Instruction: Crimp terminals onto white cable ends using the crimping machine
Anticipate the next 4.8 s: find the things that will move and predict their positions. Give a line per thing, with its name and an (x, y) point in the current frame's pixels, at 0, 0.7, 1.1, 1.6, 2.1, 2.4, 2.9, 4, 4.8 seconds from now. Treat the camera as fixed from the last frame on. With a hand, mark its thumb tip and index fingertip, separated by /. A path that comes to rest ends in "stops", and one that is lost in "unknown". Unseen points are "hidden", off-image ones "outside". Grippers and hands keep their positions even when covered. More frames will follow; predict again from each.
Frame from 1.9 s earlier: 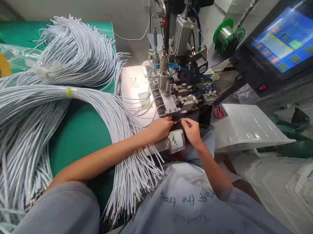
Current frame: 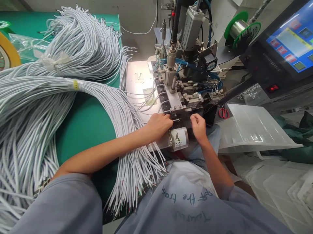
white cable: (174, 120) (155, 109) stops
white cable: hidden (165, 153) (182, 127) (183, 120) (183, 118) (183, 118) (181, 118) (179, 118) (175, 121)
left hand: (163, 122)/(164, 127) (186, 132)/(179, 135) (185, 125)/(184, 126) (180, 120)/(180, 126) (181, 120)/(184, 123) (180, 120)/(184, 123) (176, 120)/(180, 123) (170, 125)/(176, 122) (165, 123)/(165, 128)
right hand: (191, 116)/(190, 121) (167, 154)/(170, 156) (186, 125)/(185, 124) (189, 121)/(184, 121) (185, 118)/(185, 120) (184, 119)/(183, 121) (184, 118)/(184, 124) (181, 120)/(180, 121) (186, 117)/(187, 122)

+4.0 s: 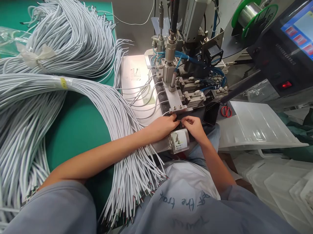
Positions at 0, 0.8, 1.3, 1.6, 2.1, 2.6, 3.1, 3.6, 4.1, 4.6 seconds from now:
white cable: (179, 121) (176, 124) (171, 121) (159, 113) stops
white cable: hidden hidden (164, 150) (189, 127) (187, 127) (186, 126) (184, 125) (179, 120) stops
left hand: (170, 127)/(177, 123) (165, 125)/(165, 130) (170, 120)/(167, 126) (184, 124)/(187, 124) (185, 128)/(187, 129) (182, 126)/(186, 128) (180, 125)/(179, 127) (170, 125)/(174, 125) (171, 126)/(175, 123) (171, 126)/(172, 125)
right hand: (181, 121)/(181, 123) (187, 118)/(189, 124) (171, 153)/(166, 151) (191, 127)/(191, 125) (187, 126)/(186, 128) (187, 124)/(184, 127) (186, 121)/(185, 128) (182, 120)/(182, 122) (181, 120)/(181, 122) (179, 118)/(183, 123)

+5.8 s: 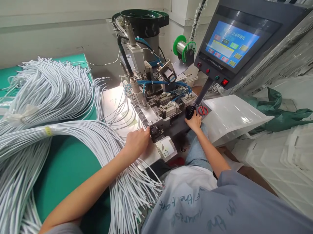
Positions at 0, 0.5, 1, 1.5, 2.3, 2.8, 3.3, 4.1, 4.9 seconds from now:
white cable: (148, 129) (148, 129) (148, 129) (147, 130) (135, 130) stops
white cable: hidden hidden hidden (146, 165) (156, 132) stops
left hand: (148, 135)/(146, 132) (147, 134)/(145, 133) (148, 134)/(145, 134) (146, 135)/(145, 137) (159, 133)/(162, 134) (159, 134)/(166, 133) (159, 133)/(163, 134) (154, 139)/(158, 137) (156, 138)/(160, 134)
right hand: (186, 119)/(194, 111) (185, 120)/(192, 111) (187, 120)/(192, 114) (153, 173)/(153, 176) (163, 129)/(163, 131) (164, 131)/(165, 133) (163, 129)/(162, 132) (165, 131)/(165, 132) (164, 130)/(165, 130)

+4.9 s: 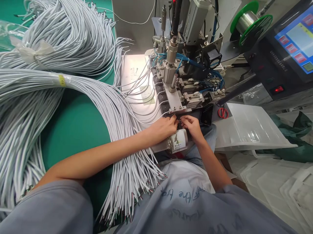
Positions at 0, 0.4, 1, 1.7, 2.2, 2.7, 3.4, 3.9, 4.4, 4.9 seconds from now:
white cable: (179, 120) (176, 123) (167, 118) (157, 109) stops
white cable: hidden hidden hidden (185, 120) (183, 122) (183, 123) (181, 123) (179, 120) stops
left hand: (171, 125)/(175, 122) (164, 126)/(163, 131) (163, 123)/(163, 126) (177, 119)/(180, 119) (179, 120)/(182, 123) (180, 122)/(181, 125) (175, 125)/(174, 128) (170, 125)/(177, 122) (171, 126)/(175, 125) (171, 126)/(174, 125)
right hand: (181, 119)/(181, 120) (180, 118)/(183, 124) (156, 154)/(153, 145) (186, 118)/(186, 117) (184, 119)/(182, 120) (183, 118)/(180, 118) (184, 122)/(181, 123) (181, 119)/(181, 122) stops

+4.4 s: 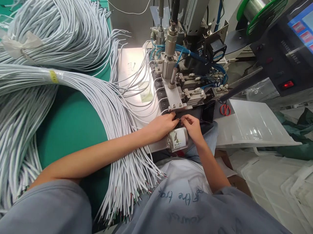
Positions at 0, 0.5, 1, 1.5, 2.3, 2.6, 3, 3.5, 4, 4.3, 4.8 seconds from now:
white cable: (179, 119) (178, 119) (178, 119) (176, 119) (168, 114) (163, 112) (155, 108) stops
white cable: hidden hidden hidden hidden hidden (149, 156) (174, 155) (189, 129) (186, 130) (184, 126) (180, 119)
left hand: (171, 124)/(174, 123) (170, 125)/(174, 123) (170, 124)/(174, 123) (169, 125)/(169, 126) (159, 120)/(162, 121) unknown
right hand: (181, 118)/(181, 120) (180, 118)/(181, 120) (180, 119)/(181, 121) (179, 116)/(181, 121) (161, 151)/(160, 147) (152, 158)/(151, 147) (173, 150)/(171, 150) (190, 127)/(189, 126) (188, 126)/(185, 129) (186, 125)/(186, 132) (186, 119)/(183, 120)

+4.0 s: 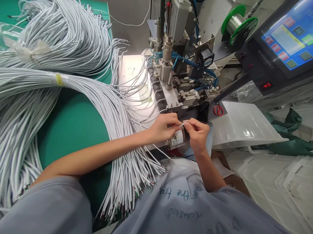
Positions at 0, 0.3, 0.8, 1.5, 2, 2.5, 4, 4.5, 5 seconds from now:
white cable: (182, 124) (180, 122) (177, 117) (175, 117) (175, 117) (166, 112) (154, 107) stops
left hand: (182, 126)/(183, 129) (174, 123)/(176, 125) (169, 122)/(172, 123) (169, 123)/(173, 121) (167, 124)/(173, 120) (158, 120)/(160, 123) (178, 122)/(184, 124) (180, 124)/(183, 127) (180, 124)/(183, 127)
right hand: (185, 122)/(182, 125) (183, 122)/(183, 129) (183, 118)/(180, 119) (177, 117)/(178, 119) (177, 116)/(178, 120) (184, 122)/(182, 127) (186, 122)/(183, 124) (184, 122)/(184, 127) (185, 121)/(186, 128)

